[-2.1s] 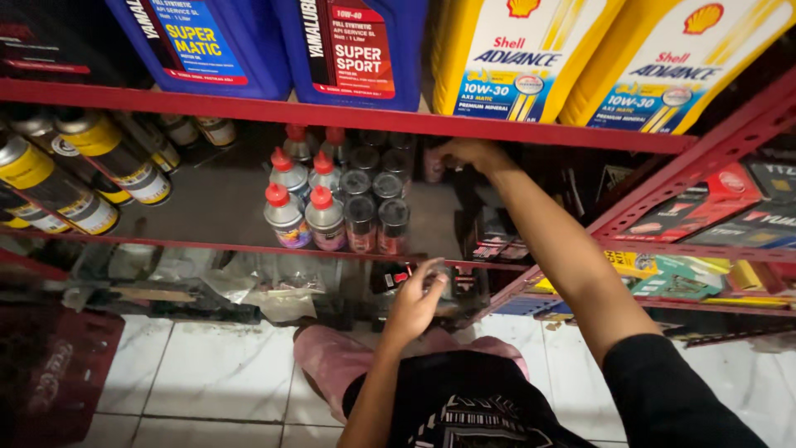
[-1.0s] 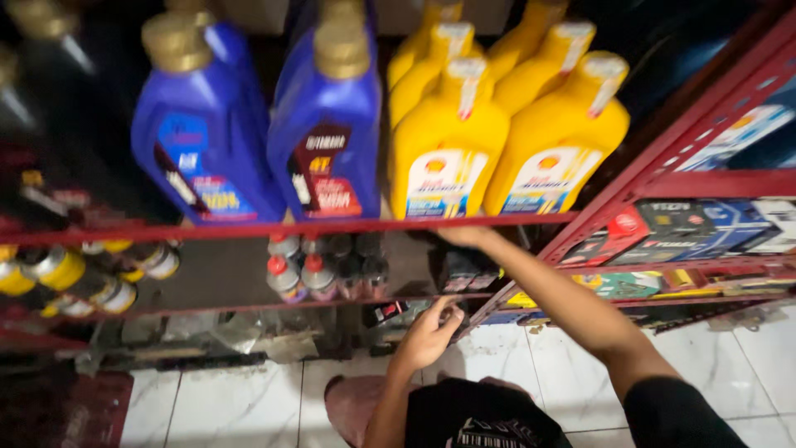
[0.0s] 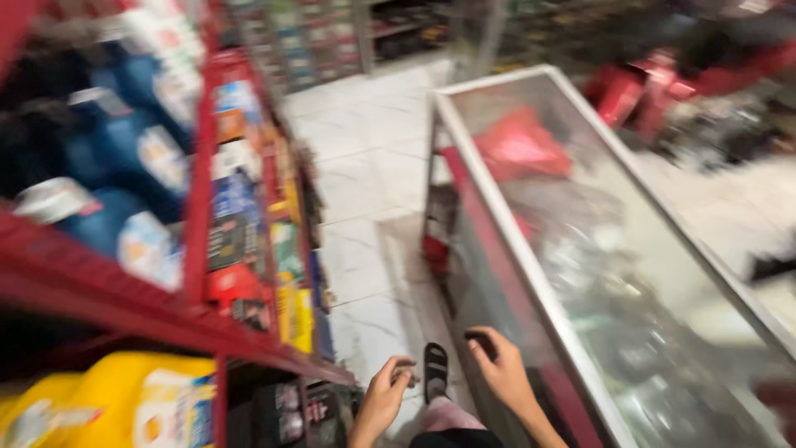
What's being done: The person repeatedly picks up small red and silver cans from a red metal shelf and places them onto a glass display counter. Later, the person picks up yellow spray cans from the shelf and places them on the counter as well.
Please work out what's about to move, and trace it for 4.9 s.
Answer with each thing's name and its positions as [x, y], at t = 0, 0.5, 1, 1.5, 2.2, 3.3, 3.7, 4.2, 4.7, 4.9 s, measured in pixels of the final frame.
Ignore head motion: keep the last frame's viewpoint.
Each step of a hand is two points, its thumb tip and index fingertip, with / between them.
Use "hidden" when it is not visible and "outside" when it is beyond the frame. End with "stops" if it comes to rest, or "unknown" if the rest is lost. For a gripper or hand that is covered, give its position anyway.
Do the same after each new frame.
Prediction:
small red can with black cap: hidden [764, 321] [725, 316] [598, 321] outside hidden hidden hidden hidden hidden
left hand: [408, 374]/[414, 366] [480, 373]/[488, 367] [457, 370]/[464, 360] [437, 423]/[441, 408] outside outside outside outside [493, 426]/[481, 391] [596, 440]/[596, 409]
right hand: [472, 344]/[470, 331] [758, 342]/outside [709, 318]/[747, 312] [626, 325]/[653, 315] outside outside outside outside outside/[640, 441] [784, 440]/outside

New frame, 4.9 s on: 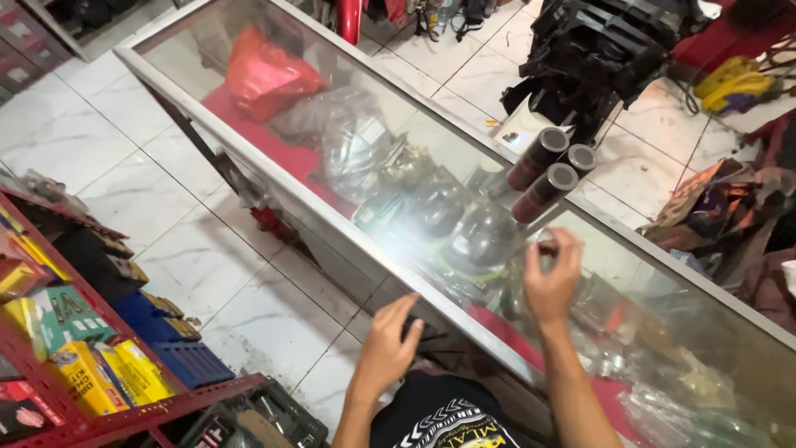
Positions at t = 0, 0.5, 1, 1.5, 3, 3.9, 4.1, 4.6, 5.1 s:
small red can with black cap: [542, 193] [593, 262] [370, 383] outside outside hidden hidden hidden hidden
left hand: [417, 319]/[413, 294] [424, 353]/[421, 338] [389, 436]/[331, 407] outside outside outside outside outside outside
right hand: [533, 242]/[548, 225] [582, 266]/[620, 262] [401, 364]/[411, 310] outside outside outside outside outside [296, 374]/[285, 346]

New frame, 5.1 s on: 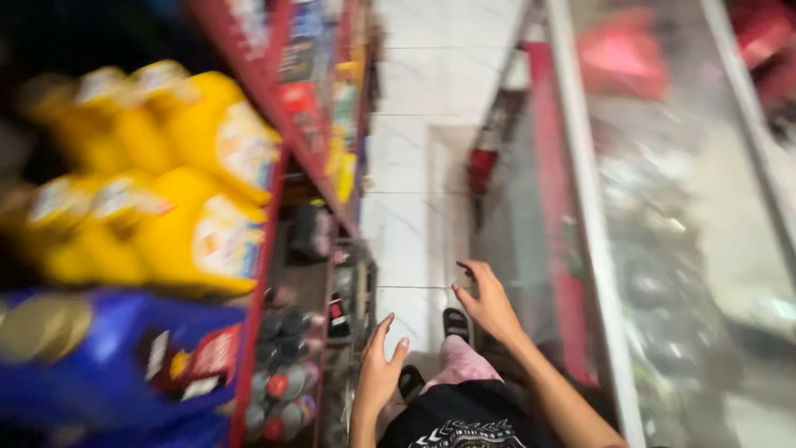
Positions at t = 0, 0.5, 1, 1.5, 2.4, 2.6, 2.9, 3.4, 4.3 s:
small red can with black cap: hidden outside outside [692, 315] [474, 339] [429, 352] [361, 358] [297, 319] [274, 311]
left hand: [406, 343]/[391, 317] [542, 304]/[548, 281] [549, 296]/[553, 275] [554, 310]/[559, 286] [450, 350]/[469, 335] [428, 377]/[430, 352] [378, 386]/[359, 360] [345, 345]/[314, 334] [340, 354]/[315, 356]
right hand: [455, 287]/[461, 262] [730, 298]/[777, 294] outside [730, 321]/[756, 310] [500, 321]/[490, 291] [449, 332]/[442, 302] [371, 351]/[364, 318] [312, 321]/[294, 297] [290, 319]/[271, 292]

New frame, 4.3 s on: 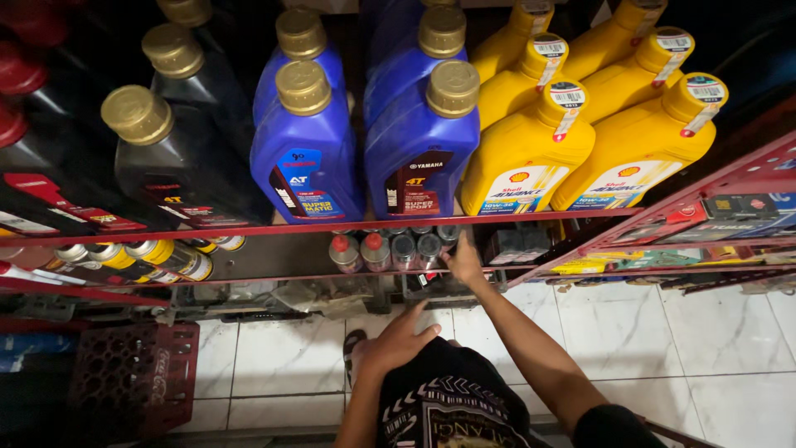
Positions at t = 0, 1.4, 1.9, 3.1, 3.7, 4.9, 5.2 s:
small red can with black cap: outside outside outside outside outside [495, 296] [490, 272]
left hand: [437, 329]/[426, 299] [516, 431]/[537, 414] outside outside outside [468, 337]/[470, 308] [488, 301]/[490, 281]
right hand: [441, 253]/[464, 229] outside outside outside outside [486, 309]/[508, 288] [486, 283]/[502, 255]

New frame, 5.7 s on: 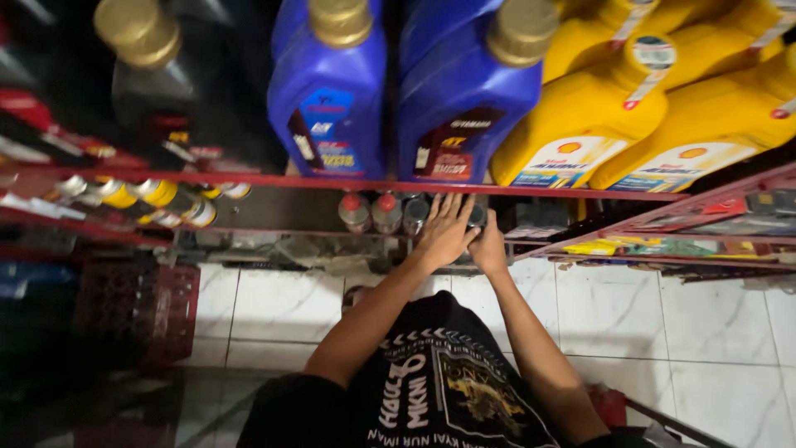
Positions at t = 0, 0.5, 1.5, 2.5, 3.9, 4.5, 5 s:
small red can with black cap: [474, 221] [474, 212] [473, 214] [459, 201] stops
left hand: [478, 230]/[470, 193] [473, 223]/[469, 192] [478, 226]/[470, 191] [361, 220]/[320, 209] [333, 303]/[318, 290] [291, 303]/[285, 296] [264, 255]/[260, 247]
right hand: [471, 228]/[480, 207] [466, 226]/[475, 205] [484, 206]/[467, 198] [447, 193]/[464, 174] [399, 232]/[398, 222] [306, 270]/[307, 261] [262, 209]/[265, 192]

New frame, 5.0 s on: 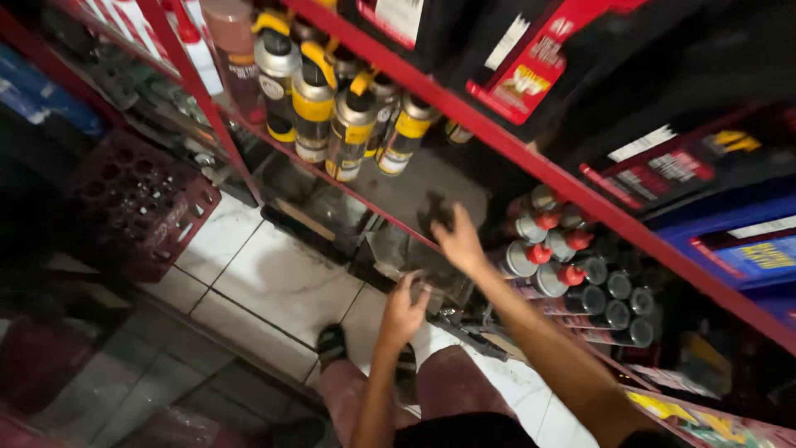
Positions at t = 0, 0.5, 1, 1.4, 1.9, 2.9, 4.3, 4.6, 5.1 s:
yellow and black spray can: [459, 131] [463, 115] [476, 163] [455, 279] outside outside hidden hidden hidden
yellow and black spray can: [351, 134] [351, 134] [351, 134] [351, 134] [351, 134] [351, 134] [351, 134] [362, 186] [395, 193]
left hand: [427, 288]/[421, 272] [426, 294]/[415, 281] [442, 293]/[430, 277] [445, 322]/[406, 283] outside outside [357, 390]/[340, 358] [397, 352]/[383, 324] [352, 344]/[339, 315]
right hand: [436, 226]/[447, 209] [469, 83]/[483, 76] [472, 151]/[504, 130] [450, 270]/[460, 221] outside outside [371, 236]/[385, 204] [347, 199]/[392, 160] [374, 212]/[413, 169]

